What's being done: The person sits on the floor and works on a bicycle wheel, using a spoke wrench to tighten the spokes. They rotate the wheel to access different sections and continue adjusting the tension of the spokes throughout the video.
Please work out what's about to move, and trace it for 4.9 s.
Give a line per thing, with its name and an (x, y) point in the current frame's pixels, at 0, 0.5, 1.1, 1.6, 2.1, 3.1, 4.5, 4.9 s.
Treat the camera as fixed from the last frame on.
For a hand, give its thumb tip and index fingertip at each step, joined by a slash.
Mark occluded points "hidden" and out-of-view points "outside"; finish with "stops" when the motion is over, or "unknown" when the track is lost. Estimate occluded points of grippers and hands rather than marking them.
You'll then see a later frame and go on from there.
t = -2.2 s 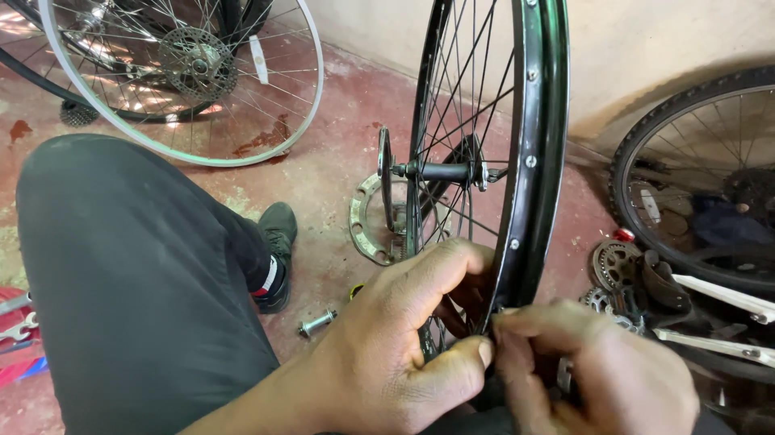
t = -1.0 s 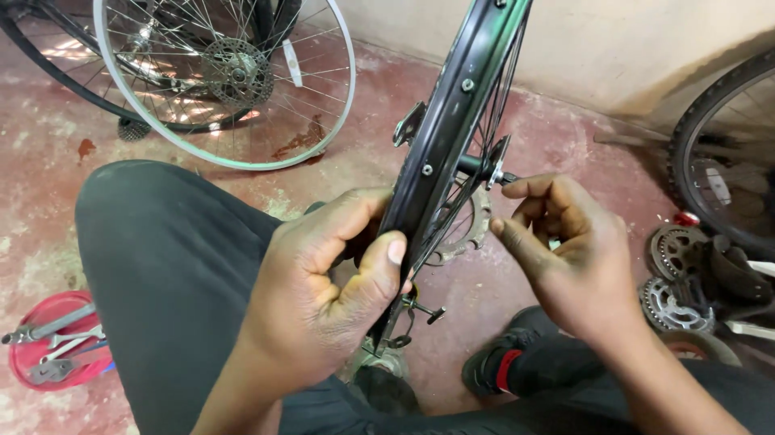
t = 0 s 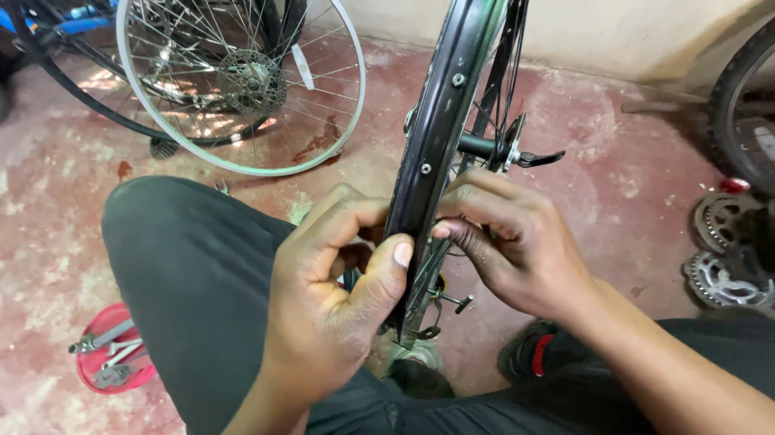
black bicycle wheel: (458, 147) (467, 146) (466, 154) (464, 162) (460, 175) (473, 169) (469, 180) (469, 180)
small metal spoke wrench: (524, 219) (507, 216) hidden hidden hidden hidden hidden hidden
left hand: (404, 254)/(411, 234) (402, 268)/(398, 254) (399, 283)/(396, 258) (395, 288)/(389, 281) (392, 287)/(386, 284) (409, 283)/(411, 269) (404, 281)/(401, 270) (409, 289)/(412, 278)
right hand: (440, 229)/(440, 227) (449, 217)/(451, 222) (449, 234)/(448, 235) (454, 239)/(449, 242) (450, 243)/(445, 245) (452, 246)/(457, 255) (447, 241)/(468, 251) (446, 245)/(470, 255)

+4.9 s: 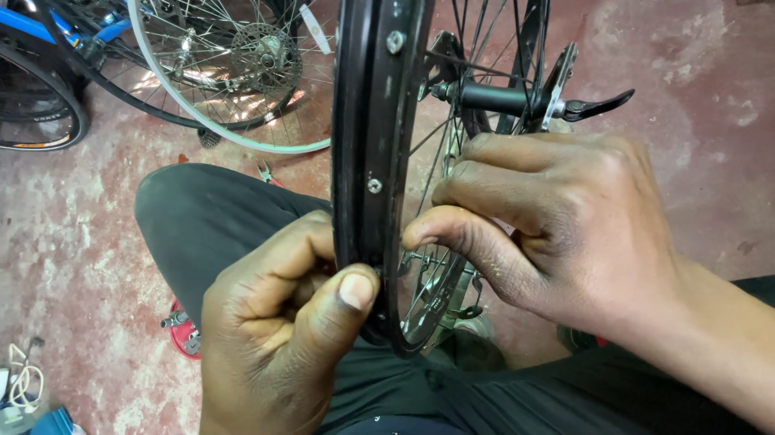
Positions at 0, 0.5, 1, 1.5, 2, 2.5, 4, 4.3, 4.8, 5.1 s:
black bicycle wheel: (436, 133) (438, 135) (427, 135) (428, 140) (429, 142) (427, 140) (417, 100) (408, 97) (391, 107) (403, 103)
left hand: (366, 281)/(378, 265) (364, 285)/(369, 263) (353, 276)/(365, 264) (365, 284)/(367, 274) (366, 289)/(362, 280) (368, 294)/(362, 283) (422, 157)/(391, 93) (388, 99)/(384, 66) (374, 54)/(348, 37) (394, 79)/(366, 23)
right hand: (410, 223)/(451, 230) (418, 219)/(451, 227) (420, 221)/(453, 223) (415, 230)/(455, 223) (413, 236)/(452, 227) (410, 244)/(449, 226) (443, 120)/(455, 135) (436, 116)/(468, 154) (441, 119)/(455, 129) (448, 110)/(453, 118)

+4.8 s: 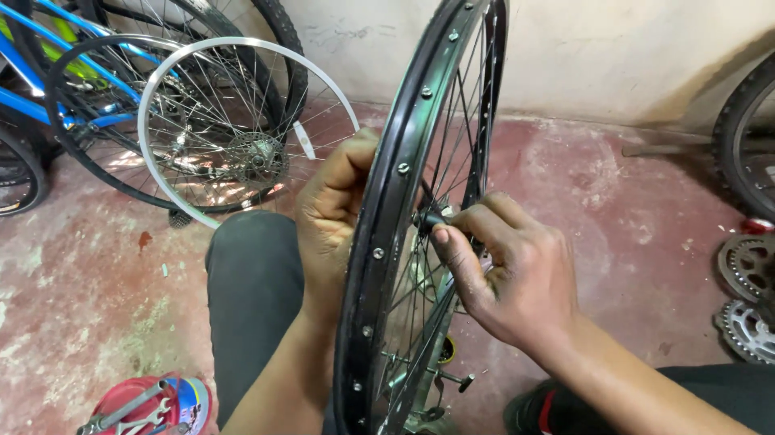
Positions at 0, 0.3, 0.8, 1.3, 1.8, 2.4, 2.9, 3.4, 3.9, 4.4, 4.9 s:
black bicycle wheel: (418, 220) (423, 217) (418, 217) (419, 219) (420, 221) (420, 223) (428, 227) (428, 229) (436, 221) (440, 223) (444, 221)
left hand: (418, 190)/(406, 180) (423, 203)/(412, 170) (413, 185)/(411, 162) (407, 190)/(403, 170) (411, 188)/(417, 171) (407, 187)/(420, 183) (402, 180)/(415, 173) (424, 183)/(421, 163) (411, 181)/(426, 157) (420, 177)/(425, 165) (422, 184)/(428, 168)
right hand: (448, 229)/(455, 236) (451, 222)/(453, 228) (448, 226)/(449, 234) (448, 228)/(452, 238) (447, 228)/(452, 236) (456, 235)/(457, 236) (478, 253)/(498, 197) (474, 248)/(491, 203) (473, 250)/(492, 215) (474, 251)/(496, 215) (476, 248)/(499, 215)

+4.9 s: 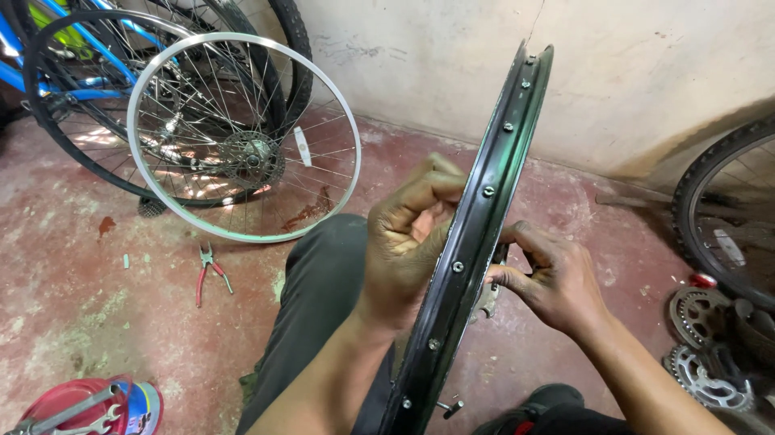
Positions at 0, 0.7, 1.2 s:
black bicycle wheel: (466, 251) (444, 254) (440, 293)
left hand: (475, 220)/(486, 206) (451, 223)/(462, 209) (449, 233)/(464, 216)
right hand: (481, 278)/(503, 248) (545, 165)/(577, 137) (358, 111)/(353, 126)

